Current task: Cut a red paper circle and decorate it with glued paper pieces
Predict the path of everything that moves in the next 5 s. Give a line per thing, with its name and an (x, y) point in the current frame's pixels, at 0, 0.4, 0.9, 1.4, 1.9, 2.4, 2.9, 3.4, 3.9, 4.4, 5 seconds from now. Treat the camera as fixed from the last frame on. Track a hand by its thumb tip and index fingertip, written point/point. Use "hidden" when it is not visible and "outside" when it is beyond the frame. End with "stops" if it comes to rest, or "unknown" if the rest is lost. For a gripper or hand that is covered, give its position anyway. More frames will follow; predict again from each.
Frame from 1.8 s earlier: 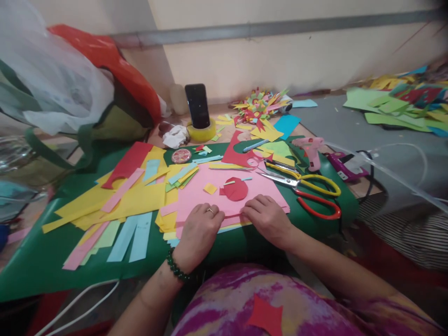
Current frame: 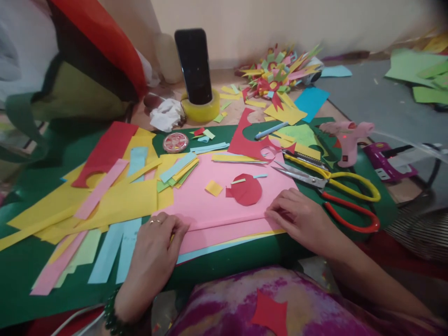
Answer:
left hand: (186, 222)/(182, 234) (184, 221)/(180, 235) (185, 221)/(183, 234) (183, 222)/(180, 235) (183, 220)/(180, 233) (185, 238)/(214, 217) (238, 275)/(228, 217) (254, 264)/(245, 216) (253, 260)/(244, 214) (250, 258)/(244, 214) (246, 256)/(242, 212)
right hand: (268, 210)/(271, 215) (268, 208)/(272, 215) (268, 207)/(272, 215) (266, 210)/(272, 215) (266, 209)/(272, 215) (267, 208)/(271, 213) (268, 207)/(272, 211) (271, 208)/(273, 213) (275, 206)/(279, 213) (277, 206)/(282, 212) (290, 203)/(291, 208)

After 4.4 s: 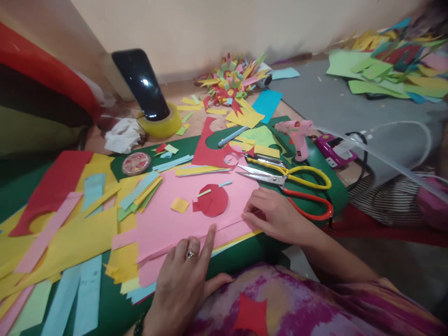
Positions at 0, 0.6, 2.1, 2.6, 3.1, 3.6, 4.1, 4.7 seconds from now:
left hand: (226, 270)/(214, 227) (224, 268)/(212, 226) (229, 268)/(210, 224) (233, 268)/(217, 221) (233, 267)/(218, 222) (233, 272)/(208, 227) (196, 286)/(172, 248) (155, 256)/(159, 254)
right hand: (244, 212)/(249, 218) (256, 206)/(259, 211) (266, 196)/(263, 200) (260, 199)/(251, 195) (236, 230)/(228, 223) (268, 215)/(253, 211) (275, 213)/(253, 212) (225, 226)/(214, 222)

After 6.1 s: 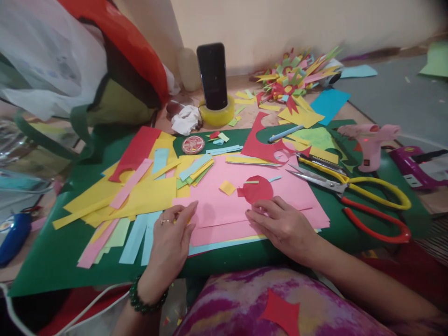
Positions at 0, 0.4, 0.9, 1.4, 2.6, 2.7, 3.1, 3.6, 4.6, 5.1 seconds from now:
pink paper sheet: (246, 197) (247, 197) (246, 197) (246, 197) (244, 200) (245, 199) (247, 202) (242, 197) (254, 205) (247, 198)
left hand: (190, 220)/(197, 206) (197, 238)/(218, 218) (228, 265)/(218, 223) (233, 267)/(216, 222) (217, 265)/(200, 224) (213, 262)/(197, 225) (218, 260)/(200, 223) (232, 241)/(222, 216) (272, 242)/(258, 256) (205, 220)/(194, 234)
right hand: (253, 217)/(249, 217) (253, 217)/(249, 216) (253, 217)/(249, 216) (253, 218)/(249, 216) (294, 215)/(287, 209) (296, 214)/(289, 208) (288, 215)/(278, 205) (292, 198)/(292, 188) (315, 230)/(306, 212) (305, 203)/(302, 197)

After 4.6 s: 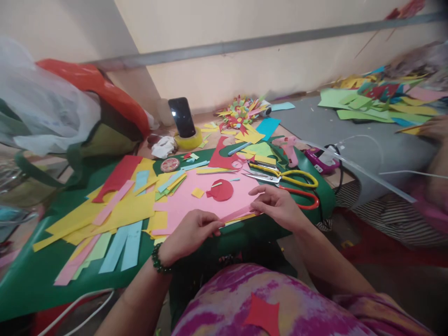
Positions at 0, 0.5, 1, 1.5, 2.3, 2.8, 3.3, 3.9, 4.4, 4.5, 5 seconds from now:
yellow and black utility knife: (263, 167) (263, 167) (263, 167) (263, 167) (263, 167) (263, 167) (277, 164) (301, 210) (300, 214) (300, 215) (297, 218)
left hand: (226, 221)/(220, 237) (178, 218)/(170, 233) (234, 234)/(226, 202) (243, 240)/(231, 206) (192, 243)/(171, 219) (211, 228)/(209, 213) (217, 208)/(221, 206) (253, 227)/(247, 200) (261, 236)/(253, 202) (262, 236)/(254, 203) (263, 240)/(258, 204)
right hand: (249, 204)/(248, 197) (252, 194)/(251, 191) (297, 180)/(291, 179) (230, 227)/(230, 209) (260, 212)/(258, 202) (276, 164)/(274, 166) (291, 170)/(288, 165) (310, 220)/(304, 208) (309, 221)/(302, 210) (310, 222)/(302, 211) (308, 225)/(299, 215)

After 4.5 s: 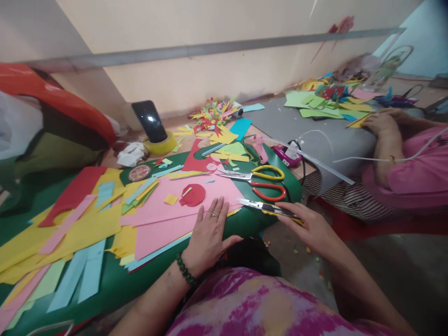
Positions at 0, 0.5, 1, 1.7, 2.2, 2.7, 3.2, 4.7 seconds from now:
yellow and black utility knife: (272, 209) (269, 212) (266, 213) (269, 216) (266, 215) (262, 215) (265, 210) (272, 206)
left hand: (239, 236)/(230, 203) (240, 240)/(233, 204) (241, 242)/(233, 204) (247, 249)/(235, 204) (242, 248)/(225, 201) unknown
right hand: (280, 215)/(274, 206) (278, 218)/(271, 209) (277, 219)/(270, 210) (281, 223)/(273, 212) (275, 221)/(267, 211) (274, 222)/(266, 212) (275, 217)/(267, 207) (282, 214)/(278, 204)

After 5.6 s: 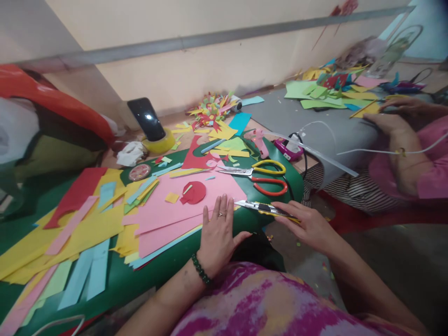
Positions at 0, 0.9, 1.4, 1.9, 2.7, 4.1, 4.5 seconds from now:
yellow and black utility knife: (267, 209) (261, 207) (258, 210) (260, 207) (252, 213) (240, 219) (227, 221)
left hand: (247, 229)/(232, 199) (238, 236)/(222, 201) (239, 236)/(221, 201) (238, 235)/(220, 202) (236, 241)/(218, 203) (218, 248)/(199, 212) (218, 249)/(198, 212)
right hand: (276, 215)/(268, 204) (271, 212)/(263, 203) (269, 215)/(260, 206) (267, 212)/(261, 202) (262, 218)/(254, 207) (247, 225)/(241, 213) (237, 226)/(232, 215)

